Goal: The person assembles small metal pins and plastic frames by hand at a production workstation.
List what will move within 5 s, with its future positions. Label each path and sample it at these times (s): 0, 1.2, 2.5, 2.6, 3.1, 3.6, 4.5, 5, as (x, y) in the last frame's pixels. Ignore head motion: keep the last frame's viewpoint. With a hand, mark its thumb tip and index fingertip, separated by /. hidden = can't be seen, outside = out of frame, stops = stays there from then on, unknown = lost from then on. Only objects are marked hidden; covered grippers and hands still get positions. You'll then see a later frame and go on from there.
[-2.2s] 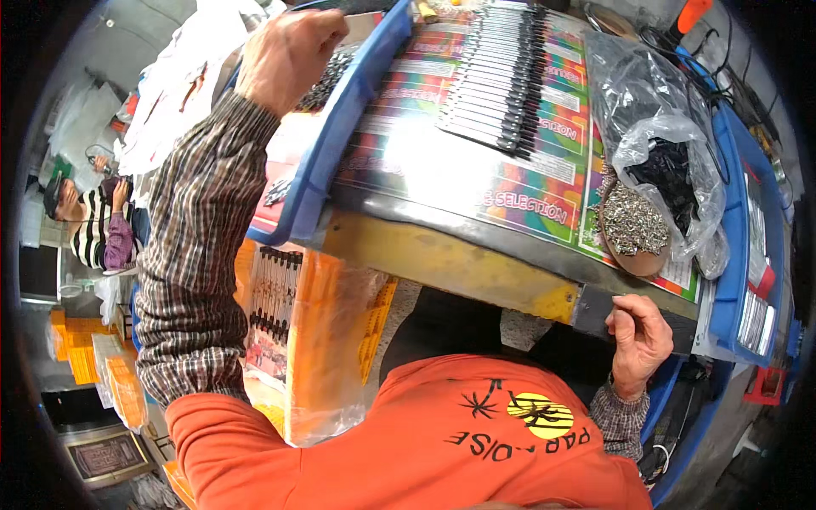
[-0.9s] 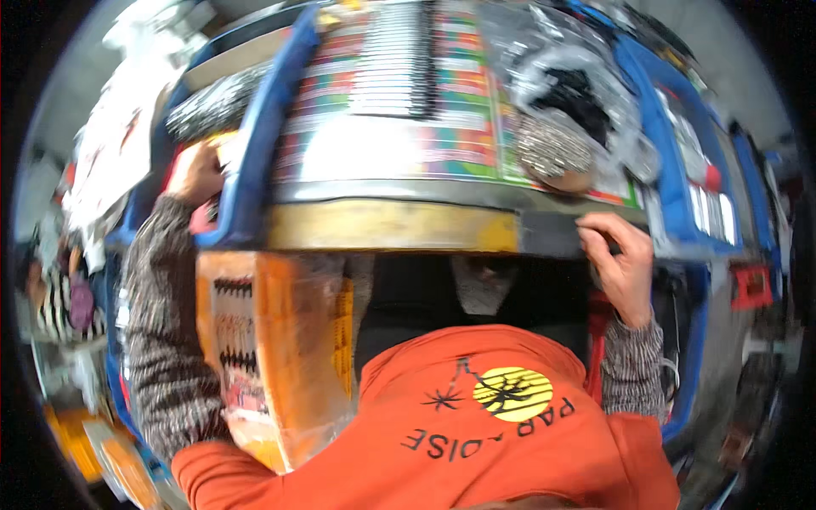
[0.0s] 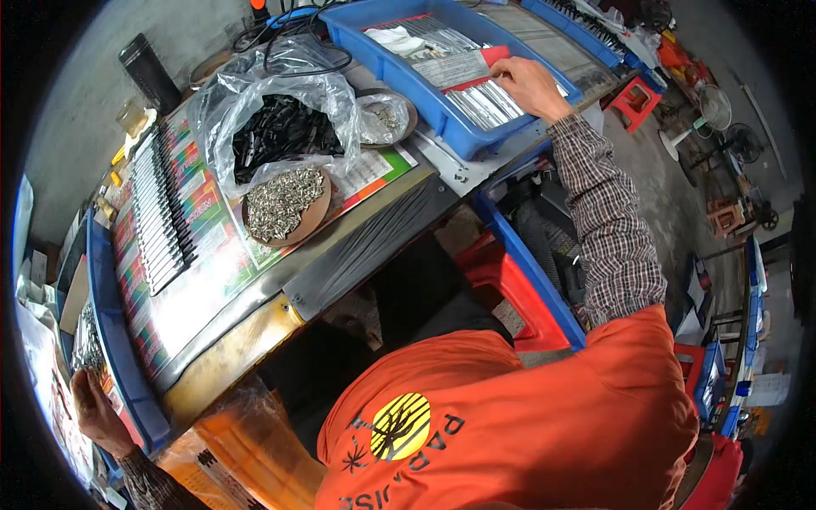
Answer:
silver metal compass leg: hidden (196, 325) (311, 343) (312, 342) (311, 342) (315, 347) (329, 375) (309, 320)
silver metal compass leg: (500, 80) (476, 83) (325, 336) (325, 335) (323, 338) (325, 341) (334, 376) (313, 321)
left hand: (87, 376)/(81, 368) (211, 339)/(205, 330) (314, 335)/(311, 329) (313, 335)/(312, 328) (307, 338)/(310, 328) (308, 342)/(312, 332) (333, 368)/(338, 362) (319, 326)/(305, 316)
right hand: (499, 77)/(494, 70) (470, 93)/(478, 91) (328, 348)/(297, 309) (328, 347)/(298, 308) (324, 344)/(292, 307) (325, 347)/(295, 315) (331, 352)/(324, 347) (318, 316)/(309, 303)

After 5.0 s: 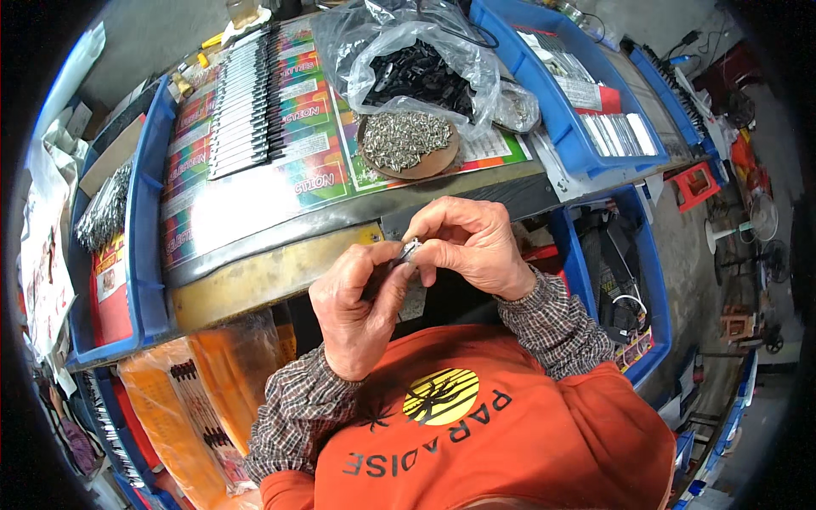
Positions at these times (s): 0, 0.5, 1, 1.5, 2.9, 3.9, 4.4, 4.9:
silver metal compass leg: (400, 256) (374, 254) (364, 249) (367, 255) (392, 295) hidden hidden hidden
silver metal compass leg: (404, 259) (377, 258) (367, 252) (371, 259) (395, 298) hidden hidden hidden
black plastic compass head: hidden hidden hidden (452, 90) (421, 271) (413, 302) (421, 315) (423, 316)
left hand: (405, 266)/(397, 251) (376, 261)/(375, 249) (365, 255)/(363, 242) (369, 260)/(365, 248) (399, 296)/(399, 283) (397, 319)/(396, 307) (406, 330)/(403, 319) (407, 331)/(407, 316)
right hand: (416, 255)/(409, 239) (462, 119)/(460, 111) (449, 101)/(445, 90) (452, 97)/(454, 86) (430, 270)/(415, 254) (417, 309)/(410, 293) (426, 321)/(419, 310) (426, 318)/(420, 311)

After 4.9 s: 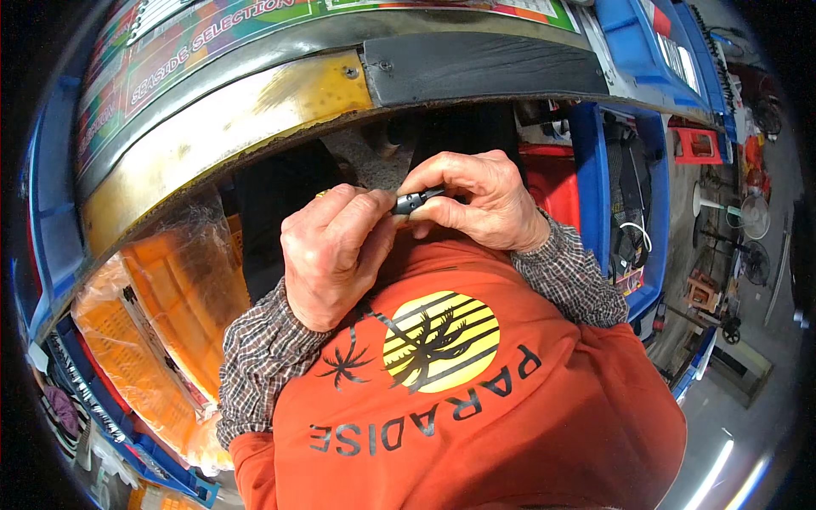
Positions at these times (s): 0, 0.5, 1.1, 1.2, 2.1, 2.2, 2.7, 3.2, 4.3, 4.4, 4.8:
black plastic compass head: (411, 203) (407, 194) (389, 160) (379, 147) (359, 139) (358, 139) (365, 143) (377, 150) (372, 161) (375, 161) (392, 149)
small silver pin: hidden hidden hidden hidden hidden hidden (450, 9) (381, 142) (371, 160) hidden hidden
left hand: (385, 221)/(388, 201) (382, 210)/(379, 197) (365, 183)/(361, 163) (354, 174)/(348, 153) (335, 166)/(326, 144) (333, 162)/(326, 148) (343, 172)/(334, 150) (357, 179)/(351, 154) (358, 181)/(356, 158) (361, 175)/(358, 158) (371, 171)/(372, 141)
right hand: (415, 205)/(407, 194) (415, 199)/(404, 183) (455, 106)/(452, 72) (474, 54)/(475, 26) (436, 20)/outside (437, 16)/outside (459, 10)/(462, 6) (399, 136)/(401, 125) (396, 166)/(388, 144) (399, 169)/(393, 148) (403, 143)/(399, 127)

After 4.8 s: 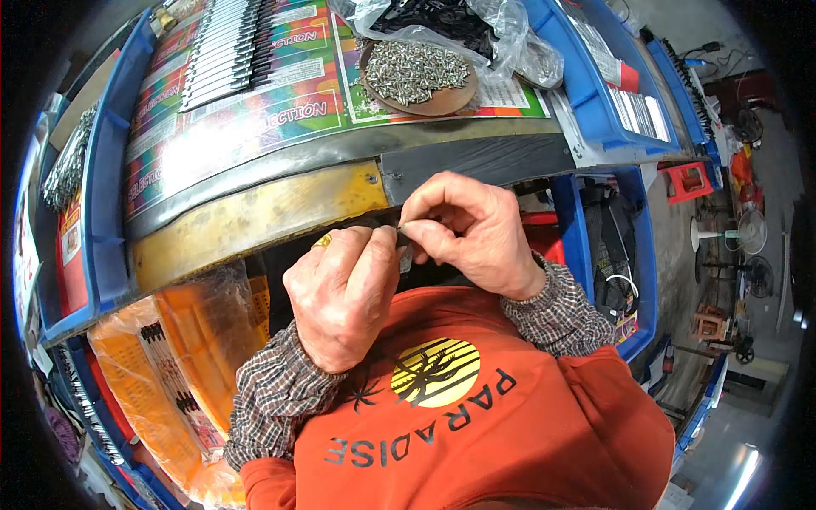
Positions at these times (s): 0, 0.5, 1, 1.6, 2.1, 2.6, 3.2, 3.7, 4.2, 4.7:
black plastic compass head: (402, 236) (410, 221) (391, 209) (377, 213) (379, 215) (389, 224) (393, 230) (389, 232) (402, 238) (397, 220)
small silver pin: hidden hidden hidden hidden hidden (385, 226) hidden hidden (397, 239) (392, 221)
small silver pin: hidden hidden hidden hidden (426, 111) (409, 196) (399, 225) (394, 228) (406, 237) (402, 218)
left hand: (386, 252)/(388, 231) (394, 237)/(397, 213) (369, 231)/(369, 210) (359, 234)/(354, 216) (358, 234)/(355, 220) (371, 246)/(364, 232) (381, 248)/(374, 231) (376, 251)/(372, 235) (385, 254)/(381, 241) (379, 235)/(378, 224)
right hand: (410, 232)/(407, 219) (414, 207)/(410, 212) (436, 129)/(442, 108) (421, 120)/(436, 102) (433, 115)/(439, 107) (420, 191)/(422, 182) (408, 227)/(415, 218) (408, 235)/(406, 219) (412, 243)/(402, 219) (410, 217)/(398, 202)

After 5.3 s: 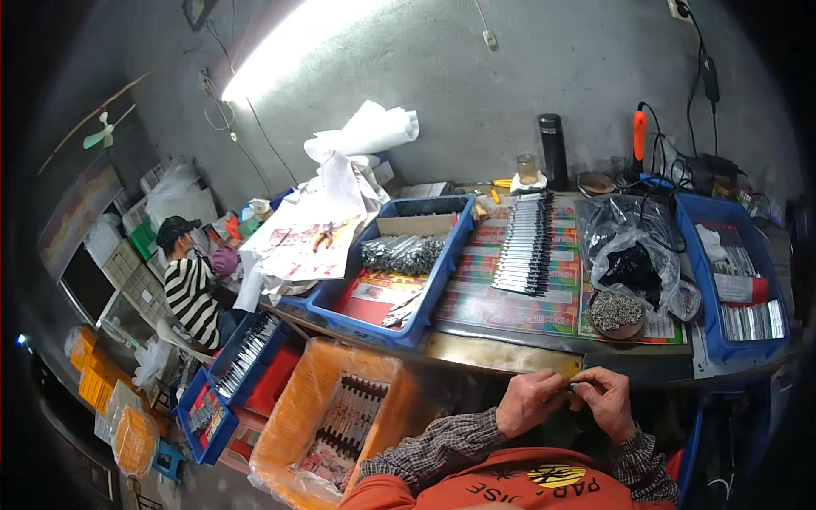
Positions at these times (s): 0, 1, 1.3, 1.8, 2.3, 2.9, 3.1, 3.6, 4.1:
black plastic compass head: (573, 385) (567, 383) (567, 383) (541, 346) (520, 266) (526, 214) (528, 204) (533, 199) (535, 198)
left hand: (560, 396)/(563, 383) (556, 392)/(555, 382) (555, 392)/(555, 382) (532, 350)/(532, 345) (511, 273)/(510, 265) (516, 216)/(517, 213) (517, 208)/(518, 205) (524, 203)/(525, 198) (524, 202)/(529, 197)
right hand: (576, 385)/(574, 382) (577, 377)/(573, 377) (578, 376)/(574, 377) (602, 349)/(597, 347) (598, 357)/(596, 355) (593, 370)/(597, 357) (591, 374)/(596, 361) (591, 383)/(594, 364) (588, 386)/(593, 366)

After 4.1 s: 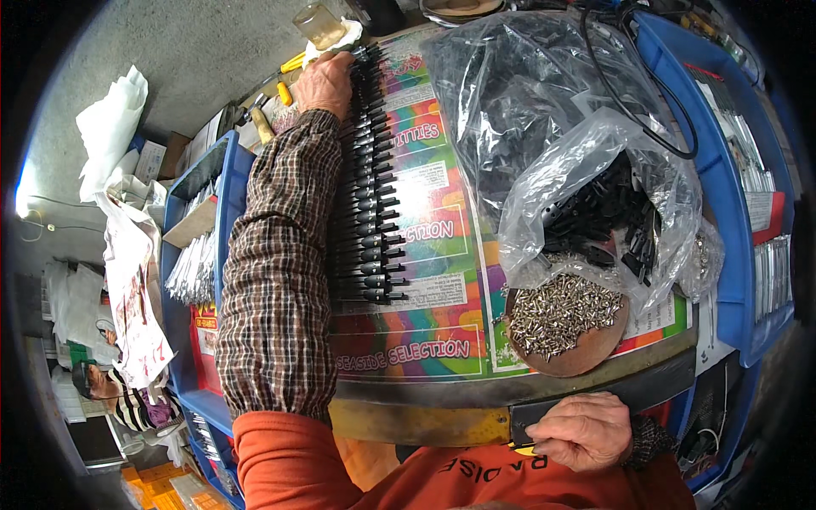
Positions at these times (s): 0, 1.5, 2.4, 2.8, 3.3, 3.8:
silver metal compass leg: hidden hidden (231, 306) (240, 279) hidden hidden
left hand: (343, 68)/(350, 58) (228, 336)/(224, 333) (233, 324)/(228, 316) (239, 299)/(236, 293) (243, 297)/(245, 294) (236, 308)/(237, 304)
right hand: (528, 451)/(535, 426) (559, 387)/(556, 376) (570, 370)/(565, 359) (581, 356)/(573, 348) (585, 351)/(579, 341) (594, 347)/(591, 337)

